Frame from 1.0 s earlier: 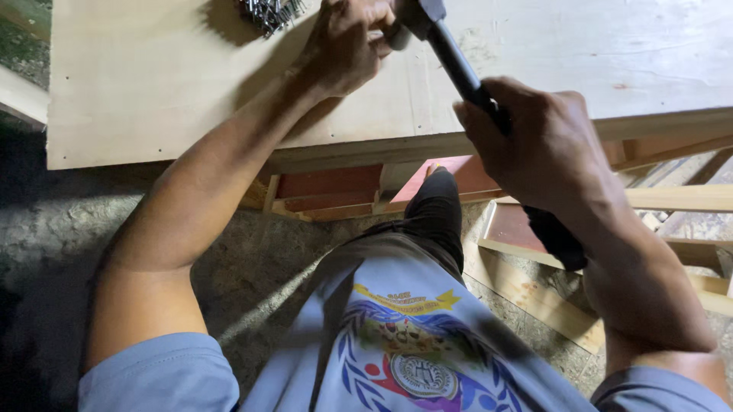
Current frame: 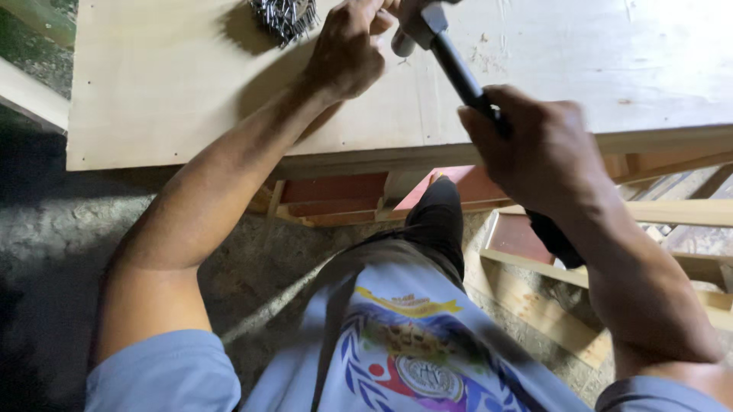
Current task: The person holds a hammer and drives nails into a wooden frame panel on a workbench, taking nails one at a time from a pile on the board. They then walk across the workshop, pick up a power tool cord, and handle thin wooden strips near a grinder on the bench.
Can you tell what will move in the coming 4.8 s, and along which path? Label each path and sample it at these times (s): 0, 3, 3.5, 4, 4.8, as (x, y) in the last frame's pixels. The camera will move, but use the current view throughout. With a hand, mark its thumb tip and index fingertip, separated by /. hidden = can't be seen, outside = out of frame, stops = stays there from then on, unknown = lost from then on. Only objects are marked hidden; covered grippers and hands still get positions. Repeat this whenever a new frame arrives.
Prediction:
black-handled claw hammer: (479, 101) outside outside outside outside
left hand: (368, 35)/(395, 12) outside outside outside outside
right hand: (468, 113)/(477, 105) outside outside outside outside

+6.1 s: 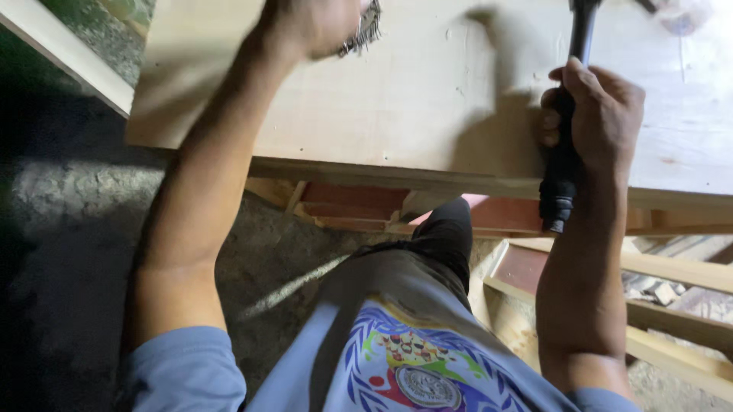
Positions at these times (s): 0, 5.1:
black-handled claw hammer: (575, 74) (522, 22)
right hand: (572, 61)/(554, 81) (504, 25)/(513, 39)

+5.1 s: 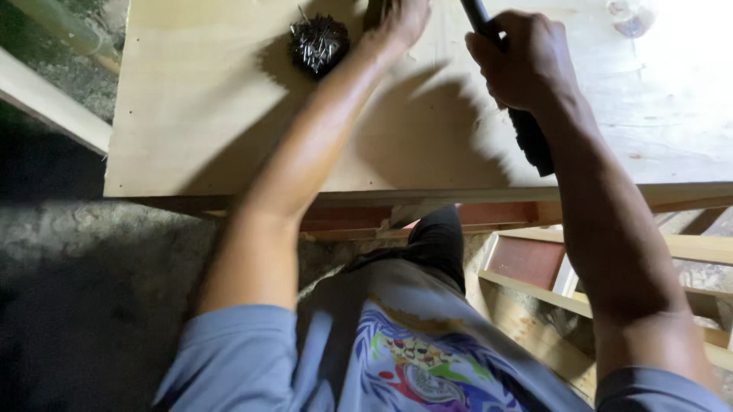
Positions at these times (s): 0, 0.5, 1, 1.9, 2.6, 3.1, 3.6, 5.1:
black-handled claw hammer: (490, 34) (571, 93) (596, 131) outside outside outside outside outside
round magnet covered in nails: (318, 44) (343, 19) (542, 78) (630, 68) stops
right hand: (473, 39)/(483, 51) (561, 88)/(560, 119) (610, 95)/(593, 111) outside outside outside outside outside

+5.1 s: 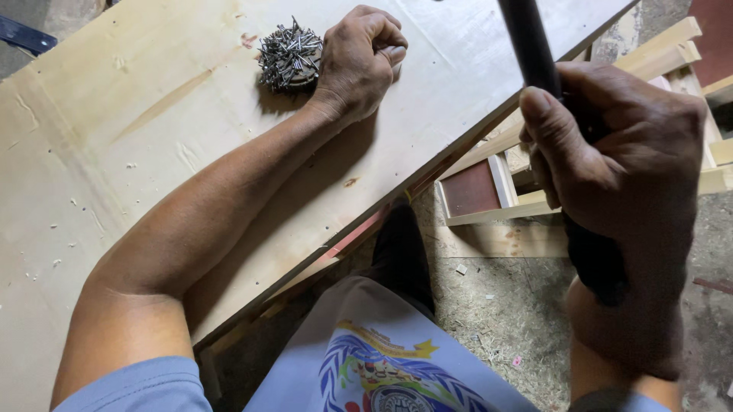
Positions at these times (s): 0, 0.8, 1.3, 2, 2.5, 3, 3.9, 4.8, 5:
black-handled claw hammer: (544, 86) (474, 121) (470, 125) (525, 102) (461, 127) (454, 120) (462, 73) (458, 78) (461, 69)
left hand: (393, 48)/(394, 56) (400, 54)/(402, 63) (370, 49)/(382, 15) (371, 51)/(382, 23) (377, 50)/(385, 29) (370, 62)/(378, 50) (278, 66)/(288, 61) (286, 60)/(293, 52) (282, 65)/(290, 57)
right hand: (529, 94)/(527, 86) (468, 114)/(471, 116) (470, 133)/(473, 134) (479, 115)/(474, 126) (456, 129)/(460, 134) (447, 125)/(455, 122) (464, 31)/(447, 66) stops

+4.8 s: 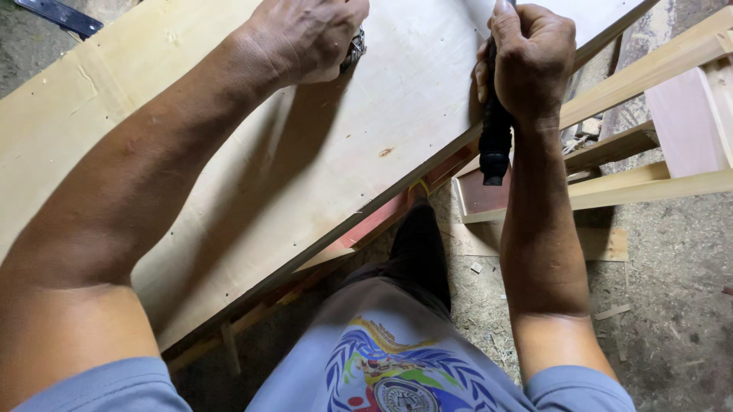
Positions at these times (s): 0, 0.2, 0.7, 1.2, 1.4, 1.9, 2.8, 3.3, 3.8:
black-handled claw hammer: (499, 46) (503, 37) (500, 38) (499, 38) (502, 33) (500, 34) (524, 19) (507, 13) (490, 7)
left hand: (331, 32)/(339, 24) (329, 35)/(337, 27) (327, 51)/(328, 31) (331, 40)/(338, 45) (339, 21)/(362, 11) (341, 6)/(354, 4) outside/(388, 2) outside/(391, 6) outside
right hand: (503, 0)/(484, 37) (504, 0)/(487, 36) (503, 1)/(485, 35) (501, 3)/(484, 35) (502, 3)/(485, 34) (497, 4)/(481, 33) outside outside/(462, 8) outside/(461, 21)

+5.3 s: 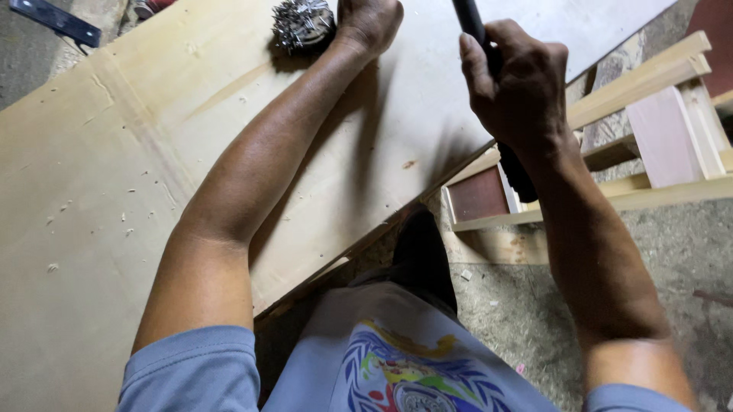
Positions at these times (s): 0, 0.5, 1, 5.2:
round magnet covered in nails: (304, 24) (306, 30) (309, 36) (286, 29)
right hand: (471, 39)/(473, 47) (474, 35)/(460, 60) (471, 38)/(458, 63) unknown

